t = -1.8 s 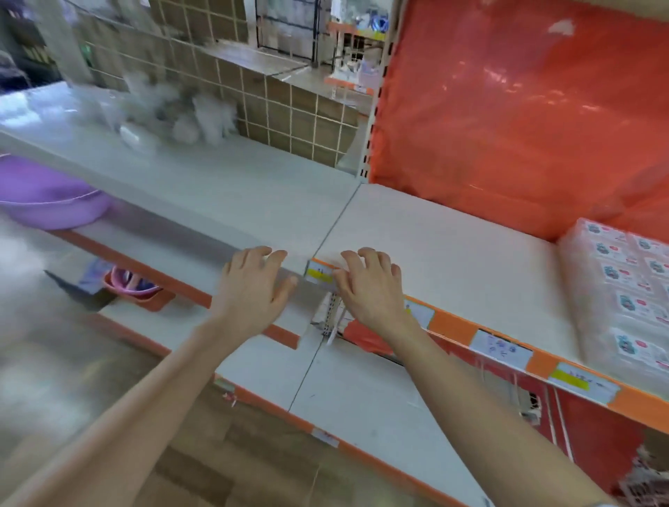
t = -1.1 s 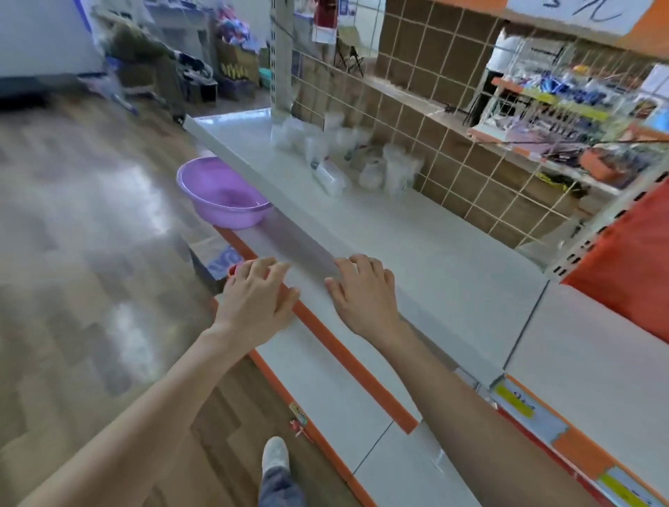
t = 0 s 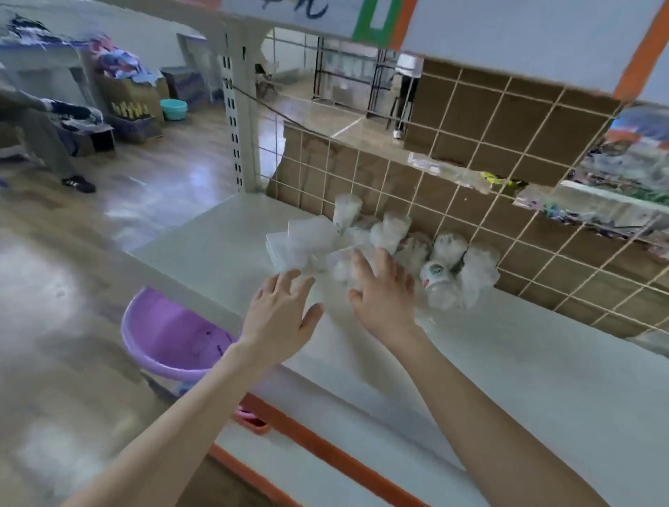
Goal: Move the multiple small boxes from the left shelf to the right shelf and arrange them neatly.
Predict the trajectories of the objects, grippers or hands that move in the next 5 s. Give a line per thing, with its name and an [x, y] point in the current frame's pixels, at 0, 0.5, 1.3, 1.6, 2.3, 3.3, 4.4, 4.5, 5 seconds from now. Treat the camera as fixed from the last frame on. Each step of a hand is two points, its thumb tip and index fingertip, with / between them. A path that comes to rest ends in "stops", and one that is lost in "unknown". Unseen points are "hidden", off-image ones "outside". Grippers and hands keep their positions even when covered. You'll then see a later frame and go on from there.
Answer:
small clear plastic box with label: [311, 236] [311, 236] [311, 236] [311, 236] [311, 236] [300, 270] [221, 262] [220, 262] [203, 260]
small clear plastic box with label: [284, 252] [284, 252] hidden hidden hidden hidden [284, 248] [282, 248] [295, 236]
left hand: [319, 299]/[310, 272] [331, 288]/[333, 266] [282, 260]/[284, 239] [302, 251]/[302, 224] [285, 231]/[286, 222] [290, 249]/[290, 230] [220, 276]/[222, 244] [219, 271]/[222, 243] [272, 256]/[269, 231]
right hand: [355, 286]/[356, 249] [397, 295]/[402, 261] [322, 258]/[331, 239] [347, 268]/[354, 258] [326, 262]/[333, 236] [295, 284]/[304, 270] [272, 252]/[290, 243] [269, 255]/[286, 245] [284, 240]/[297, 219]

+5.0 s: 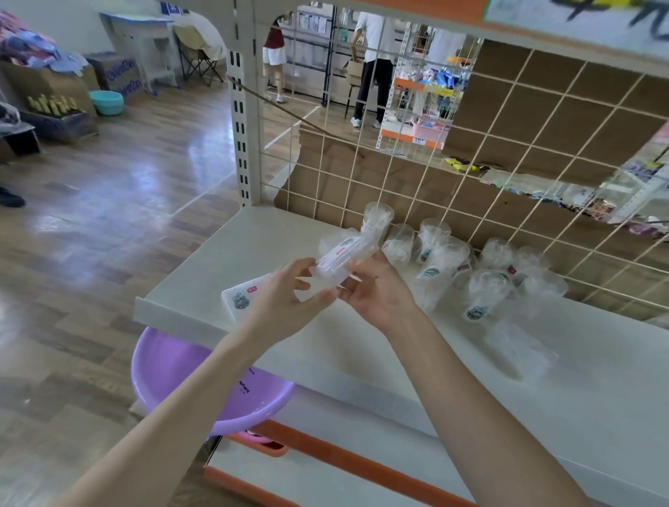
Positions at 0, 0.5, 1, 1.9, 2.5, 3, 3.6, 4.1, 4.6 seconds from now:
small clear plastic box with label: [249, 297] [249, 297] [249, 297] [257, 298] [320, 319] [558, 495] outside outside outside
small clear plastic box with label: [344, 258] [347, 278] [352, 296] [355, 321] [398, 341] outside outside outside outside
left hand: [332, 286]/[318, 257] [335, 305]/[318, 259] [319, 283]/[314, 261] [264, 318]/[254, 279] [323, 341]/[313, 304] outside/[525, 448] outside outside outside
right hand: [340, 266]/[344, 239] [352, 286]/[353, 260] [354, 280]/[346, 269] [350, 339]/[354, 299] [392, 356]/[402, 318] outside/[633, 482] outside outside outside

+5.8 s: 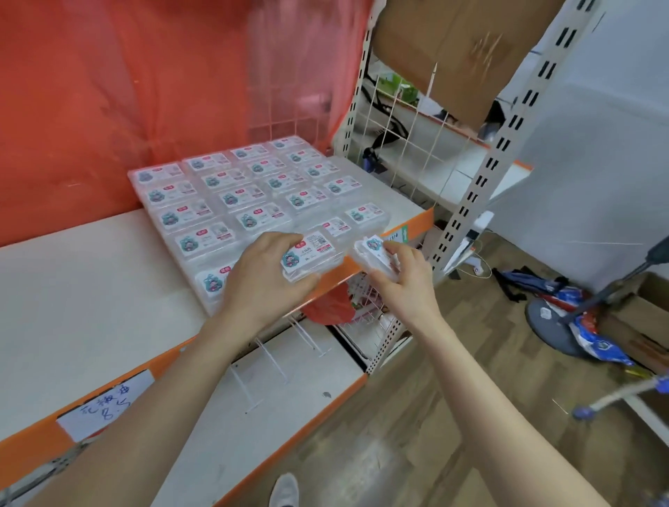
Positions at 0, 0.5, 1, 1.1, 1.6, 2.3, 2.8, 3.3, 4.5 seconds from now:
small clear plastic box with label: [306, 256] [324, 232] [325, 231] [330, 229] [327, 231] [326, 227] stops
small clear plastic box with label: [377, 256] [381, 199] [367, 210] [366, 211] [360, 209] stops
left hand: [317, 274]/[302, 237] [330, 250]/[315, 222] [336, 253]/[321, 232] [349, 245]/[327, 233] [341, 247]/[326, 232] [334, 241]/[326, 223] [336, 240]/[328, 223] [336, 238]/[328, 220] [348, 257]/[332, 232]
right hand: [370, 266]/[382, 238] [377, 210]/[381, 185] [375, 222]/[361, 201] [377, 223]/[362, 209] [374, 216]/[358, 207] [374, 222]/[359, 203] [375, 224]/[359, 202] [373, 224]/[359, 203] [369, 221]/[360, 200]

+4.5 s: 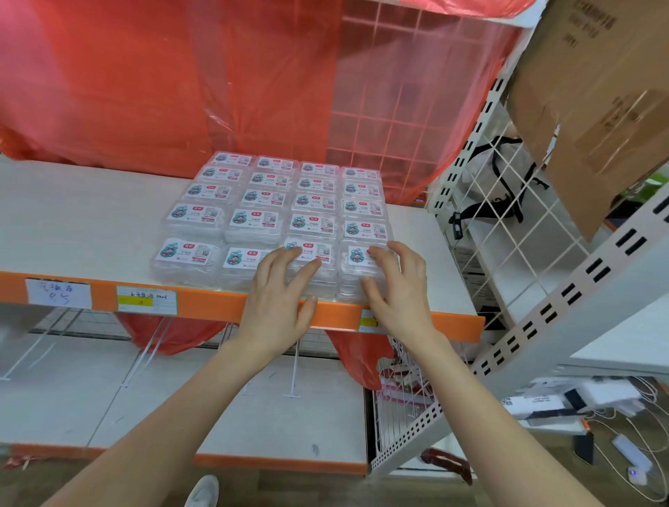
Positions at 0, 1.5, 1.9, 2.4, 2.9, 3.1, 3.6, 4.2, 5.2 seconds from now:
left hand: [306, 300]/[309, 266] outside outside outside outside outside outside outside outside
right hand: [366, 279]/[371, 252] outside outside outside outside outside outside outside outside

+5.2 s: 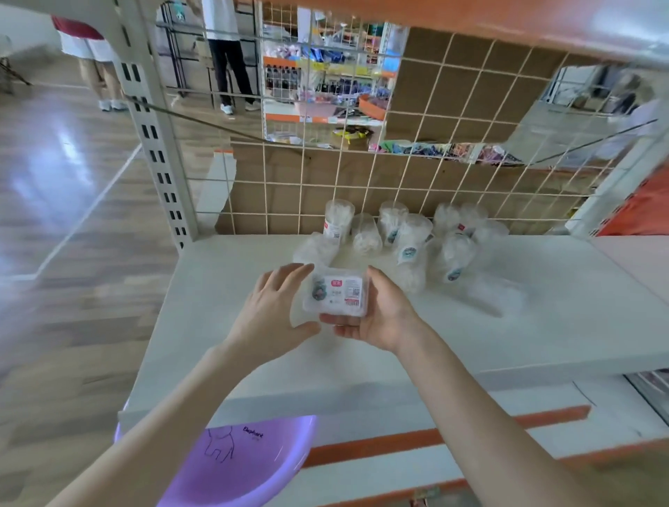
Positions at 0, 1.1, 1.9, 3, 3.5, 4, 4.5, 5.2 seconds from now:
small clear plastic box with label: [337, 294] [360, 303] [360, 300] [363, 299] [371, 310] [484, 336] [663, 414] outside
small clear plastic box with label: [316, 251] [316, 252] [309, 279] [307, 308] [308, 321] [408, 340] [593, 417] outside
left hand: [316, 321]/[310, 261] [328, 288]/[323, 253] [283, 250]/[293, 268] [304, 329]/[294, 282] [300, 340]/[299, 303] [410, 368]/[407, 327] [615, 451]/[610, 403] outside
right hand: [360, 268]/[327, 285] [357, 315]/[370, 283] [357, 310]/[368, 285] [368, 290]/[368, 276] [367, 327]/[373, 296] [487, 365]/[492, 332] outside outside

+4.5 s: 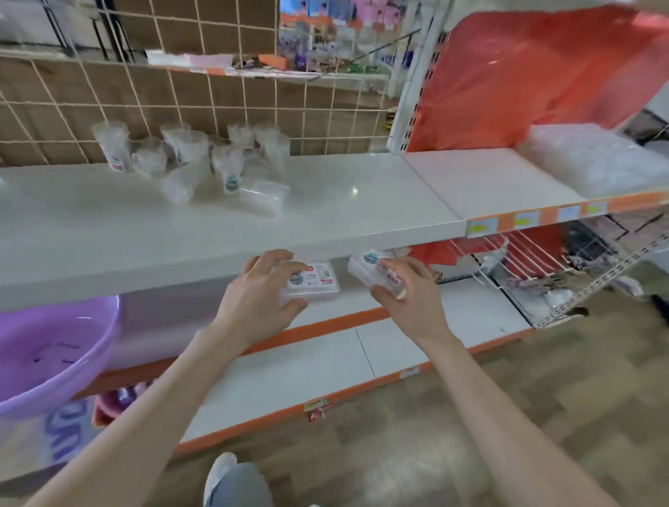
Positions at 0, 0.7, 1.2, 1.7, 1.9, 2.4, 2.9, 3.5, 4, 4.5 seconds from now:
small clear plastic box with label: [377, 272] [536, 248] [599, 235] [664, 211] [662, 199] [644, 176] [625, 173] stops
small clear plastic box with label: [309, 279] [489, 230] [556, 219] [621, 200] [626, 192] [616, 169] [614, 172] [611, 177] stops
left hand: [300, 296]/[302, 260] [479, 240]/[485, 219] [546, 224]/[557, 210] [613, 209]/[615, 193] [623, 200]/[618, 185] [620, 177]/[607, 166] [615, 182]/[608, 167] [608, 187]/[607, 169] [611, 186]/[607, 168] [608, 208]/[609, 184]
right hand: [375, 289]/[382, 263] [532, 260]/[537, 246] [594, 244]/[600, 233] [662, 221]/[664, 208] [664, 210]/[664, 195] [647, 189]/[645, 168] [639, 183]/[626, 170] [639, 183]/[630, 169] stops

